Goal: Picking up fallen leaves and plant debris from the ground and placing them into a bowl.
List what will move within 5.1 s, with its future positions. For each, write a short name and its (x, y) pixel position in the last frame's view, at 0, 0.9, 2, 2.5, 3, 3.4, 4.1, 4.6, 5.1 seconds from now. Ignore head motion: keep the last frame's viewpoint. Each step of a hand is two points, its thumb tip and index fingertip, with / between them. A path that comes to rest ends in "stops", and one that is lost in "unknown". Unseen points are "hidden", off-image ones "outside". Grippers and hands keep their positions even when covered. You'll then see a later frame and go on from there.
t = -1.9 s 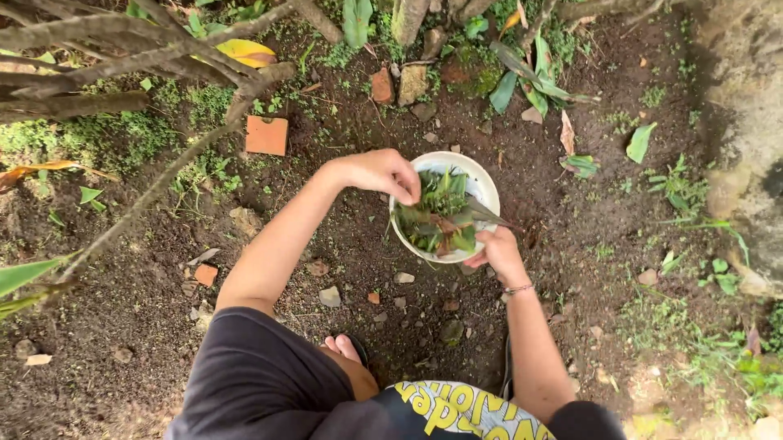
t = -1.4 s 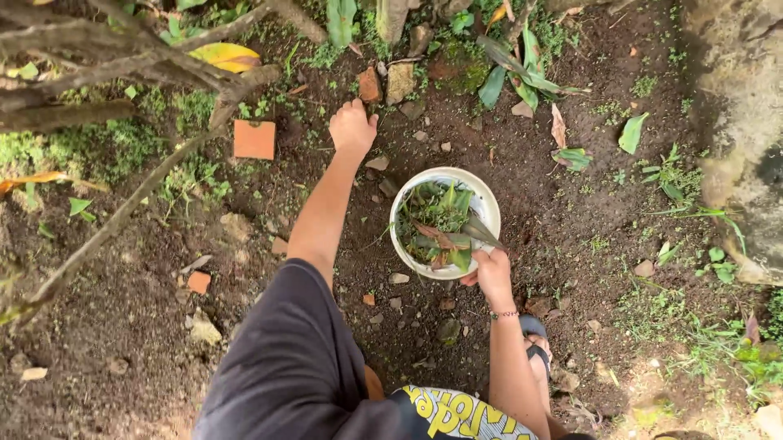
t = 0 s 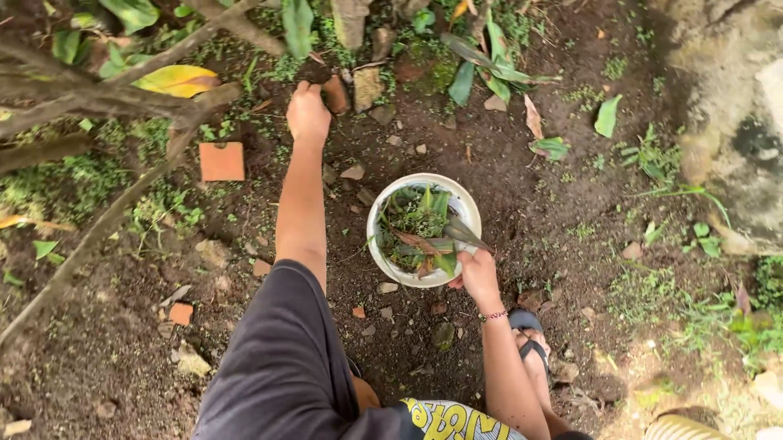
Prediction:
white bowl of leaves: (425, 230) (427, 223) (373, 233) (393, 255) (391, 255) (389, 262) (390, 262) (391, 258) (393, 220)
left hand: (315, 105)/(318, 94) (312, 118)/(302, 123) (341, 217)/(350, 212) (233, 181)/(227, 171) (229, 140)/(224, 127) (225, 139)/(230, 131) (221, 138)/(227, 141) (345, 185)/(349, 190) (366, 202)/(361, 182)
right hand: (461, 255)/(453, 262) (467, 252)/(456, 251) (416, 241)/(412, 244) (436, 253)/(430, 261) (432, 249)/(429, 262) (433, 254)/(427, 270) (432, 251)/(434, 273) (431, 247)/(428, 267) (435, 227)/(431, 239)

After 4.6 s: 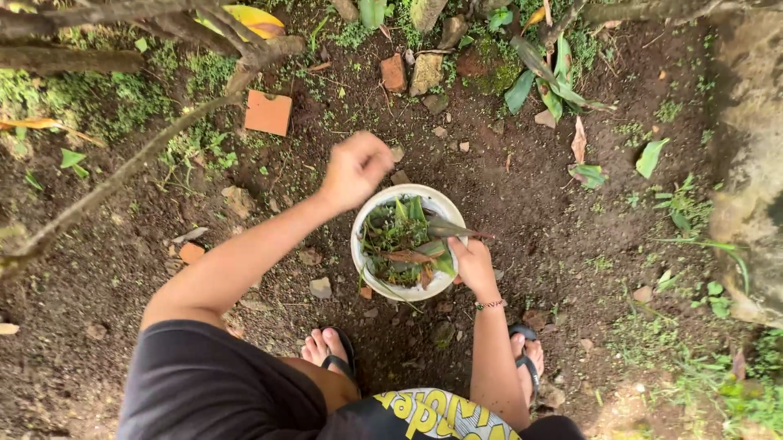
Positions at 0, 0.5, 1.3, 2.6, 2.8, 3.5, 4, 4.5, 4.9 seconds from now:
white bowl of leaves: (409, 242) (421, 204) (402, 220) (416, 215) (415, 214) (413, 214) (413, 212) (408, 207) (400, 211)
left hand: (386, 157)/(389, 163) (402, 179)/(403, 158) (375, 191)/(369, 180) (322, 200)/(321, 185) (294, 202)/(296, 180) (239, 173)/(239, 169) (274, 144)/(281, 162) (292, 154)/(292, 152) (264, 175)/(256, 161)
right hand: (451, 240)/(443, 259) (461, 220)/(453, 231) (443, 217)/(441, 239) (450, 205)/(454, 191) (449, 206)/(452, 194) (447, 205)/(451, 193) (447, 203)/(448, 193) (442, 204)/(447, 194) (436, 205)/(437, 197)

